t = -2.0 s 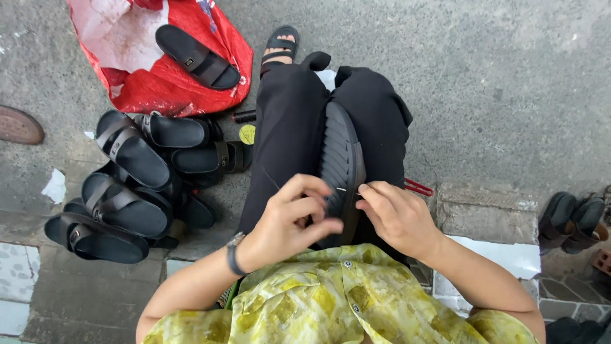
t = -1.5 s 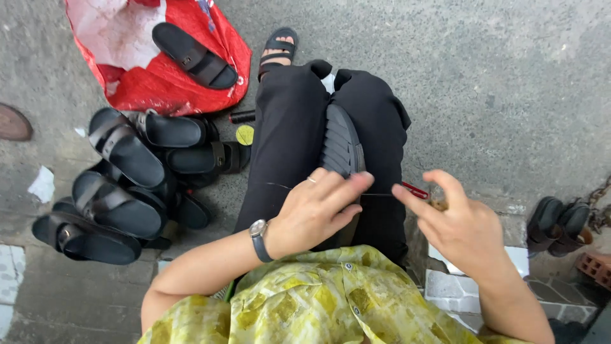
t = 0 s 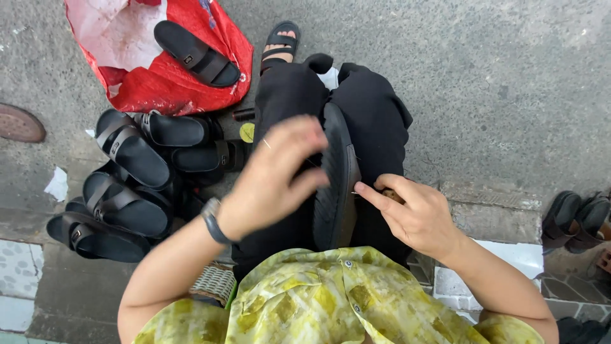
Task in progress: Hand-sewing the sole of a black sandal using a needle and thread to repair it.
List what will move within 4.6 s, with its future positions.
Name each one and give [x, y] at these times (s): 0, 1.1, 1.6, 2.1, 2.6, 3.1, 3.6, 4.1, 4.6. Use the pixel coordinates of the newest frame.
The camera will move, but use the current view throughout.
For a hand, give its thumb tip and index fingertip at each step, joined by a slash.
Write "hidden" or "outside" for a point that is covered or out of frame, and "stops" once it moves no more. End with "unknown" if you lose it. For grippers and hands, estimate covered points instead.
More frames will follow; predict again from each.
black sandal with ridged sole: [336, 178] [337, 173] [330, 169] [337, 168] [339, 176] [334, 173] [335, 168] stops
wooden-handled sewing awl: [386, 194] [359, 189] [374, 211] [398, 197] [368, 201] [379, 187] [358, 188] [428, 188] [507, 211]
thin dark sewing thread: [355, 194] [272, 187] [281, 184] [357, 192] [324, 160] [282, 140] [265, 173] [368, 185] [370, 186]
left hand: [320, 166]/[322, 137] [336, 195]/[335, 181] [350, 201]/[347, 206] [337, 203]/[324, 180] [296, 87]/[312, 125] [337, 195]/[330, 164] [333, 201]/[319, 201] [345, 199]/[346, 179] [341, 199]/[334, 202]
right hand: [389, 200]/[358, 185] [364, 197]/[362, 181] [389, 210]/[370, 201] [402, 204]/[398, 163] [369, 203]/[357, 193] [378, 189]/[351, 176] [360, 194]/[359, 179] [408, 196]/[380, 181] [503, 213]/[500, 194]

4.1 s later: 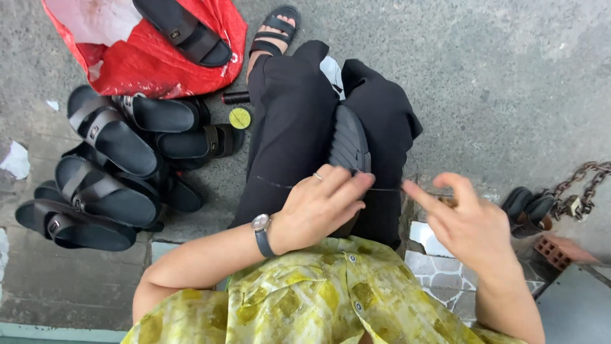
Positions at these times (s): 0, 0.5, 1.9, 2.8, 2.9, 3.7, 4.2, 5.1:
black sandal with ridged sole: [348, 162] [358, 166] [355, 169] [357, 164] [363, 164] [390, 184] [390, 184] [364, 169]
wooden-handled sewing awl: [443, 200] [519, 233] [369, 181] [415, 205] [376, 205] [403, 215] [400, 188] [375, 190]
thin dark sewing thread: [384, 189] [389, 192] [290, 145] [288, 177] [291, 176] [390, 201] [350, 186] [280, 160]
left hand: [361, 201]/[367, 182] [359, 203]/[352, 205] [357, 192]/[354, 159] [365, 197]/[380, 188] [371, 198]/[363, 206] [366, 169]/[376, 190] [332, 146]/[344, 125] [348, 210]/[352, 208]
right hand: [419, 204]/[395, 186] [514, 233]/[516, 216] [383, 191]/[365, 173] [417, 208]/[391, 193] [395, 207]/[378, 196] [387, 211]/[380, 209] [398, 195]/[373, 178] [379, 197]/[381, 182]

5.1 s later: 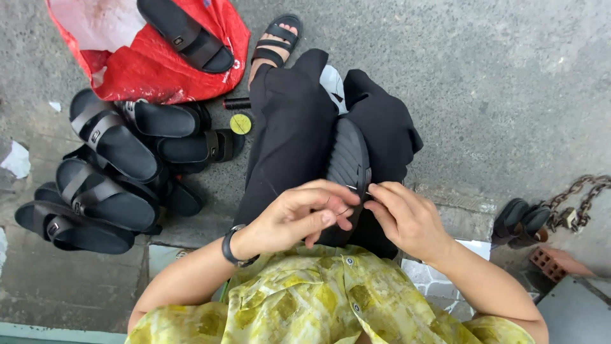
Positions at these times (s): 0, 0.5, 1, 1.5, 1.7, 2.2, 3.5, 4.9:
wooden-handled sewing awl: [367, 193] [405, 212] [389, 194] [395, 191] [393, 195] [363, 189] [370, 192] [392, 183]
thin dark sewing thread: [269, 168] [274, 187] [306, 164] [317, 185] [303, 188] [267, 194] [287, 173] [293, 144]
left hand: [338, 214]/[342, 212] [351, 202]/[366, 192] [276, 148]/[277, 140] [272, 151]/[285, 128] [337, 205]/[344, 169] [338, 201]/[341, 174] [366, 196]/[356, 209] [348, 201]/[350, 164]
right hand: [371, 200]/[371, 185] [405, 218]/[379, 204] [397, 199]/[372, 184] [393, 195]/[365, 178] [389, 198]/[363, 177] [367, 194]/[367, 181] [388, 201]/[375, 191] [389, 187]/[361, 175]

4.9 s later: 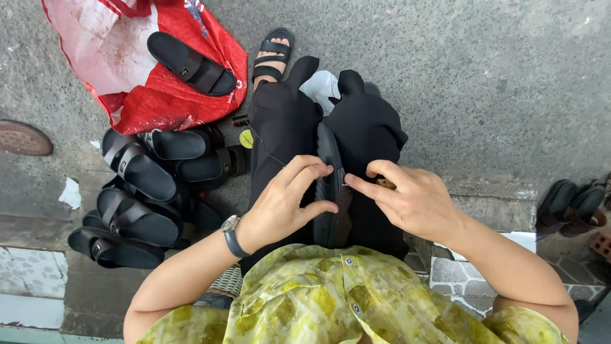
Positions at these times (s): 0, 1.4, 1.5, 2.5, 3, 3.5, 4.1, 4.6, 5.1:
black sandal with ridged sole: [333, 186] [334, 183] [331, 186] [332, 169] [331, 171] [330, 172] [330, 196] [330, 196] [327, 190]
wooden-handled sewing awl: [380, 183] [383, 191] [389, 191] [360, 203] [357, 188] [355, 203] [387, 211] [374, 187] [381, 182]
thin dark sewing thread: [273, 158] [263, 188] [262, 185] [271, 174] [271, 176] [269, 179] [386, 149] [298, 168] [270, 165]
left hand: [337, 206]/[331, 170] [337, 201]/[325, 180] [351, 202]/[335, 179] [347, 197]/[338, 203] [347, 195]/[337, 202] [343, 196]/[335, 209] [322, 181]/[342, 194] [271, 130]/[281, 106] [335, 205]/[327, 173]
right hand: [378, 187]/[347, 179] [379, 194]/[350, 180] [385, 194]/[352, 178] [383, 202]/[371, 195] [376, 191]/[364, 183] [379, 205]/[359, 202] [374, 205]/[364, 203] [380, 191]/[349, 182] [381, 188]/[349, 179]

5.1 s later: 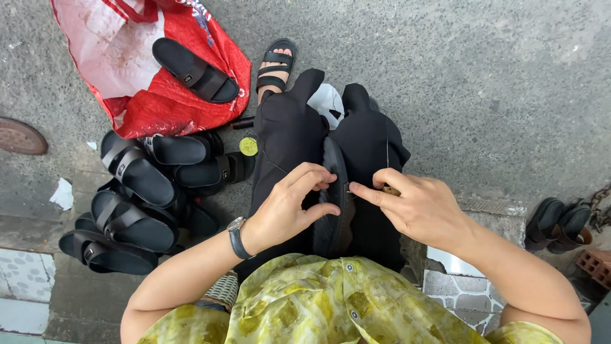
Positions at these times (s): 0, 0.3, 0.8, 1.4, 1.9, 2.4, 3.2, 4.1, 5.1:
black sandal with ridged sole: [334, 196] [331, 194] [336, 193] [332, 181] [336, 183] [341, 191] [334, 200] [333, 192] [333, 180]
wooden-handled sewing awl: [386, 190] [350, 190] [361, 197] [366, 205] [361, 196] [373, 198] [380, 189] [353, 196] [451, 188]
thin dark sewing thread: [277, 166] [272, 166] [262, 197] [274, 184] [278, 184] [385, 151] [362, 150] [259, 197] [359, 195]
left hand: [339, 210]/[333, 178] [342, 209]/[334, 178] [331, 207]/[337, 200] [354, 206]/[355, 211] [355, 205]/[345, 216] [340, 213]/[325, 202] [320, 177]/[326, 149] [319, 224]/[326, 227] [348, 208]/[344, 215]
right hand: [385, 196]/[354, 186] [374, 197]/[350, 184] [371, 201]/[362, 186] [387, 212]/[369, 207] [383, 200]/[369, 193] [374, 212]/[370, 180] [385, 192]/[355, 185] [366, 197]/[355, 187] [432, 190]/[413, 192]

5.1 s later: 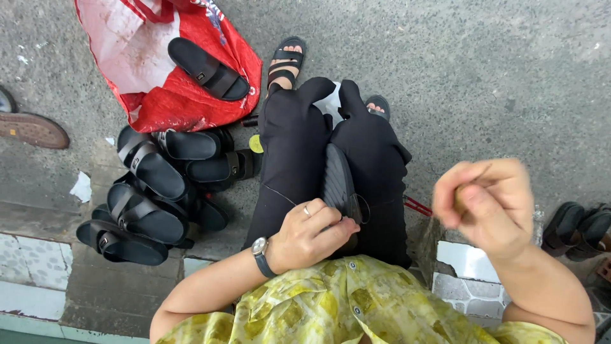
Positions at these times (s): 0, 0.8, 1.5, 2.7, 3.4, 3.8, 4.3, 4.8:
black sandal with ridged sole: [340, 191] [342, 201] [347, 209] [337, 203] [327, 188] [335, 190] [348, 195] [361, 193]
wooden-handled sewing awl: [461, 199] [434, 205] [387, 206] [360, 199] [368, 198] [392, 202] [381, 194] [381, 253]
thin dark sewing thread: [367, 205] [377, 197] [331, 156] [270, 181] [256, 199] [264, 200] [284, 187] [335, 165]
left hand: [356, 219]/[351, 226] [344, 223]/[330, 196] [318, 79]/[314, 119] [351, 214]/[342, 177] [327, 224]/[332, 223] [341, 208]/[337, 196] [359, 219]/[352, 183] [293, 151]/[325, 162]
right hand: [442, 201]/[422, 202] [432, 209]/[430, 164] [376, 207]/[365, 197] [379, 206]/[360, 190] [373, 205]/[363, 188] [394, 203]/[373, 196] [376, 202]/[372, 194] [379, 246]/[375, 250]

